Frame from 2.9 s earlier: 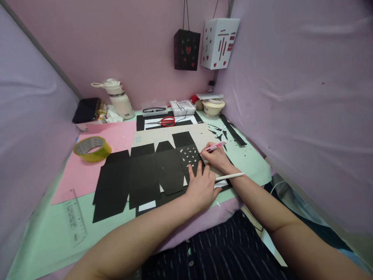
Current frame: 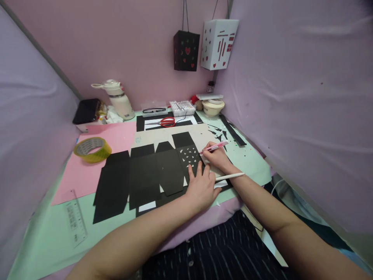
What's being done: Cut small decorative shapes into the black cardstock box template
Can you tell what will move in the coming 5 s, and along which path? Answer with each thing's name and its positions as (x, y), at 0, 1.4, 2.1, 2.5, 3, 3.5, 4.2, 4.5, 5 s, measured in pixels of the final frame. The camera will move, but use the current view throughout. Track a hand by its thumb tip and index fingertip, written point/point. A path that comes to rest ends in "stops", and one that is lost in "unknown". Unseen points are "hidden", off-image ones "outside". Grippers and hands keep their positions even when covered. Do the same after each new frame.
pink craft knife: (215, 147) (210, 147) (210, 146) stops

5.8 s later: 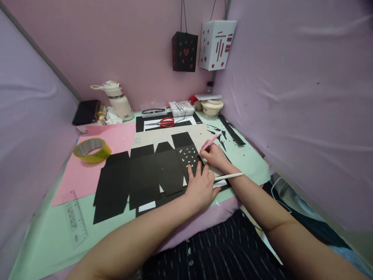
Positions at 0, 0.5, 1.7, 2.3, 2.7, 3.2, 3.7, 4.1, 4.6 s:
pink craft knife: (210, 142) (211, 143) (209, 144) (211, 142) (212, 149) (212, 147) (211, 148) stops

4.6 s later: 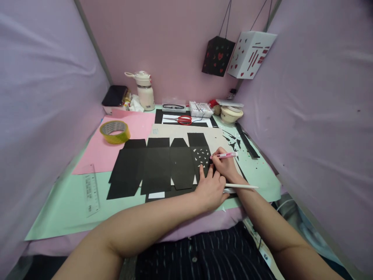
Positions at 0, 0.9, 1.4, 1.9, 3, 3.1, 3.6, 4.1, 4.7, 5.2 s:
pink craft knife: (226, 156) (227, 154) (226, 155) (226, 155) (226, 156) (228, 155) (231, 152) (226, 153) (224, 155) (239, 152)
white stylus pen: (241, 187) (240, 186) (241, 186) (241, 186) (241, 186) (241, 186) (236, 180) (235, 182) (238, 183) (241, 171)
left hand: (230, 194)/(222, 182) (230, 194)/(222, 182) (230, 194)/(222, 181) (230, 194)/(222, 181) (230, 194)/(222, 182) (230, 194)/(221, 182) (217, 180)/(215, 179) (214, 181)/(214, 182) (215, 181)/(216, 184) (214, 172)/(217, 174)
right hand: (215, 157)/(215, 159) (215, 156)/(215, 157) (215, 156)/(216, 158) (216, 157)/(216, 158) (215, 157)/(216, 158) (217, 155)/(218, 157) (219, 154)/(219, 155) (214, 157)/(211, 156) (217, 160)/(213, 161) (230, 144)/(228, 141)

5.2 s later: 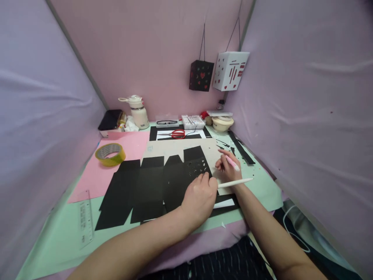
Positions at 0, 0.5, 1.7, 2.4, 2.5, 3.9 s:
black cardstock box template: (156, 188) (155, 186) (154, 187) (155, 186) (155, 185) (156, 180)
pink craft knife: (231, 163) (223, 167) (221, 171) (218, 172) (217, 170) (220, 166)
white stylus pen: (234, 183) (234, 181) (219, 164) (205, 154) (205, 154) (197, 146)
left hand: (207, 186)/(212, 188) (207, 185)/(212, 185) (208, 184)/(211, 175) (202, 172)/(208, 168) (202, 171)/(208, 168) (200, 165)/(200, 163)
right hand: (221, 155)/(219, 152) (209, 167)/(215, 161) (208, 168)/(211, 162) (205, 166)/(210, 162) (205, 166)/(210, 162) (209, 161)/(215, 158)

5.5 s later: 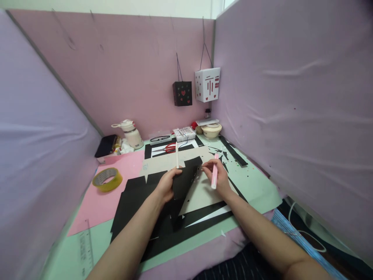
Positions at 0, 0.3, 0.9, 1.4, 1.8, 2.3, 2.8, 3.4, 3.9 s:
black cardstock box template: (149, 198) (147, 198) (150, 198) (155, 194) (160, 195) (165, 194) (166, 194) stops
pink craft knife: (214, 174) (214, 173) (209, 175) (215, 173) (218, 172) (220, 172) (223, 168) (224, 174) (224, 187)
white stylus pen: (177, 156) (175, 156) (177, 158) (180, 159) (192, 152) (217, 166) (219, 161) (215, 198) (216, 202)
left hand: (182, 172)/(183, 169) (178, 171)/(180, 168) (180, 173)/(183, 171) (187, 177)/(186, 175) (195, 165)/(198, 156) (201, 168)/(204, 171) (203, 165)/(205, 169) (204, 204)/(202, 199) (204, 206)/(202, 204)
right hand: (205, 169)/(207, 166) (203, 168)/(207, 163) (200, 171)/(202, 168) (204, 169)/(208, 166) (205, 170)/(209, 164) (204, 170)/(207, 167) (209, 163)/(213, 161) (216, 170)/(214, 170) (217, 184)/(214, 180)

